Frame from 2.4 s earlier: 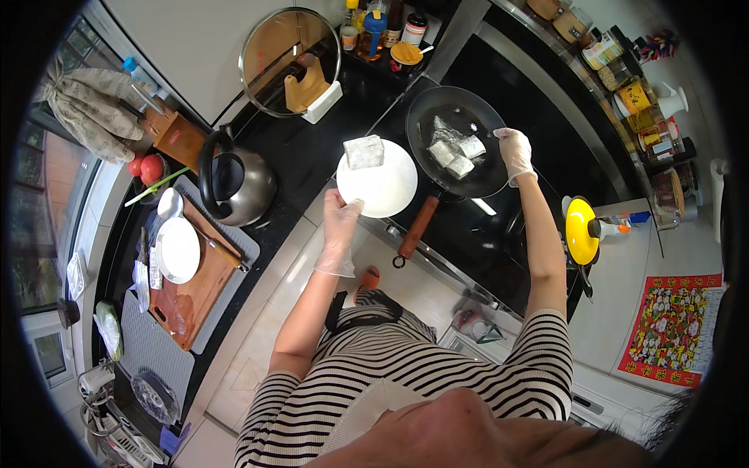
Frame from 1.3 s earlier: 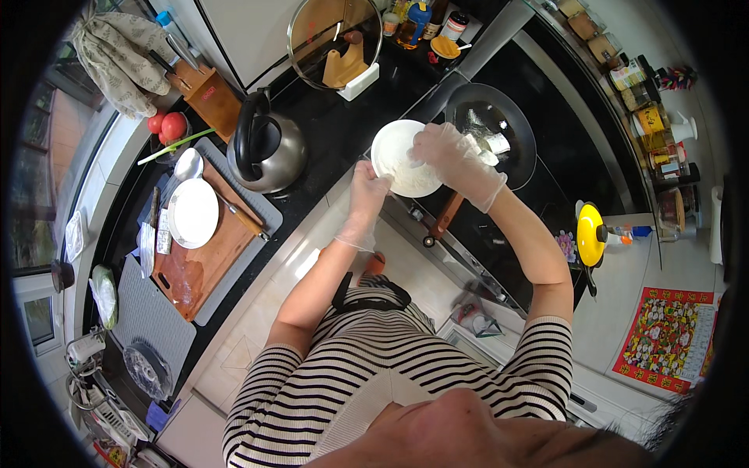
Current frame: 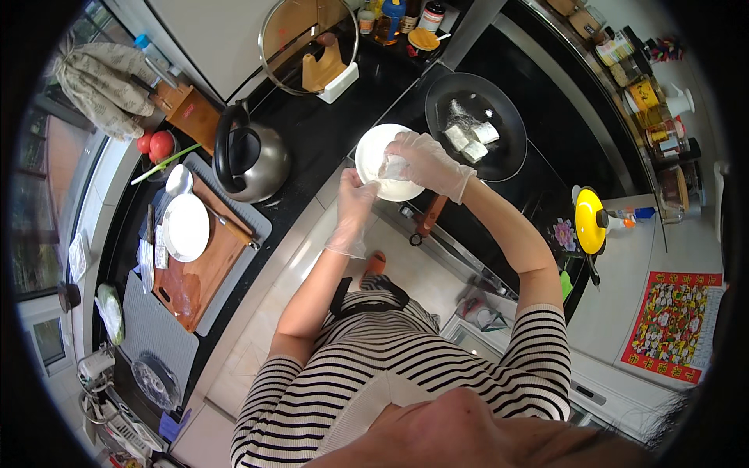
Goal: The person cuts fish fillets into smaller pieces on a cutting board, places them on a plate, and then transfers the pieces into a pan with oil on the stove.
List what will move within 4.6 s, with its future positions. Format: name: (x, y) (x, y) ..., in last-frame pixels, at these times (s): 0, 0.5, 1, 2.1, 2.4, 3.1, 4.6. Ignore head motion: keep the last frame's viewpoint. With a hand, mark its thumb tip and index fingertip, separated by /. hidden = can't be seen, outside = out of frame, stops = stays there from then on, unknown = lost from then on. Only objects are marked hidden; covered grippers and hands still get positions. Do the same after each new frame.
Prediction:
white plate of flour: (391, 163) (399, 156) (392, 151) (282, 225) (192, 292) (173, 310) (156, 291)
square silvery fish piece: (394, 166) (400, 162) (478, 109) (459, 117) (459, 117) hidden hidden
oblong silvery fish piece: (160, 253) (160, 253) (160, 253) (160, 253) (160, 253) (174, 249) (149, 305)
left hand: (377, 182)/(366, 174) (383, 176)/(373, 166) (377, 172)/(366, 165) (279, 259)/(267, 251) (203, 318)/(194, 314) (182, 327)/(179, 327) (168, 312)/(156, 297)
right hand: (397, 170)/(391, 155) (413, 163)/(401, 146) (482, 112)/(480, 101) (446, 88)/(439, 75) (245, 195)/(232, 187) (183, 236)/(173, 242) (158, 294)/(147, 295)

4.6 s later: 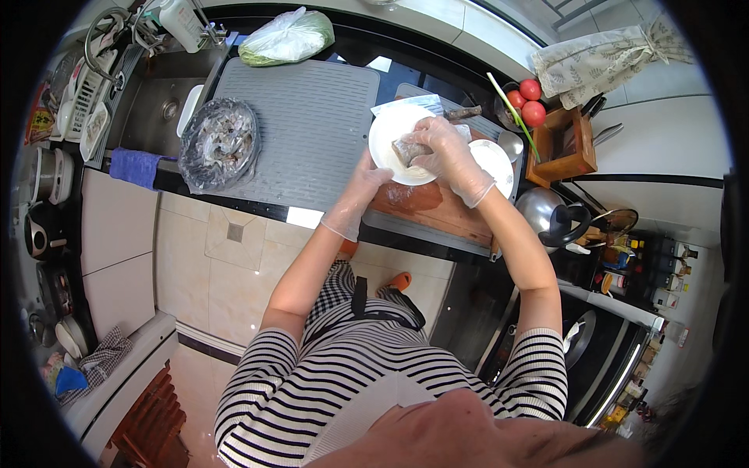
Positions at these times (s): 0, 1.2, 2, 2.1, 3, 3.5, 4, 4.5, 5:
white plate of flour: (407, 144) (412, 151) (409, 149) (410, 150) (409, 148) (411, 152) (456, 172) (526, 241) (554, 301)
oblong silvery fish piece: (410, 151) (409, 152) (405, 143) (405, 145) (403, 146) (407, 159) (492, 159) (539, 252) (575, 314)
left hand: (390, 171)/(386, 137) (395, 177)/(394, 149) (393, 178)/(391, 146) (394, 179)/(391, 146) (394, 177)/(392, 144) (396, 181)/(396, 149) (433, 196)/(433, 163) (504, 255)/(514, 228) (539, 310)/(547, 289)
right hand: (418, 158)/(410, 138) (413, 153)/(413, 133) (418, 152)/(419, 142) (414, 154)/(415, 146) (416, 152)/(413, 138) (420, 162)/(417, 149) (500, 158)/(490, 145) (536, 253)/(542, 241) (574, 309)/(577, 306)

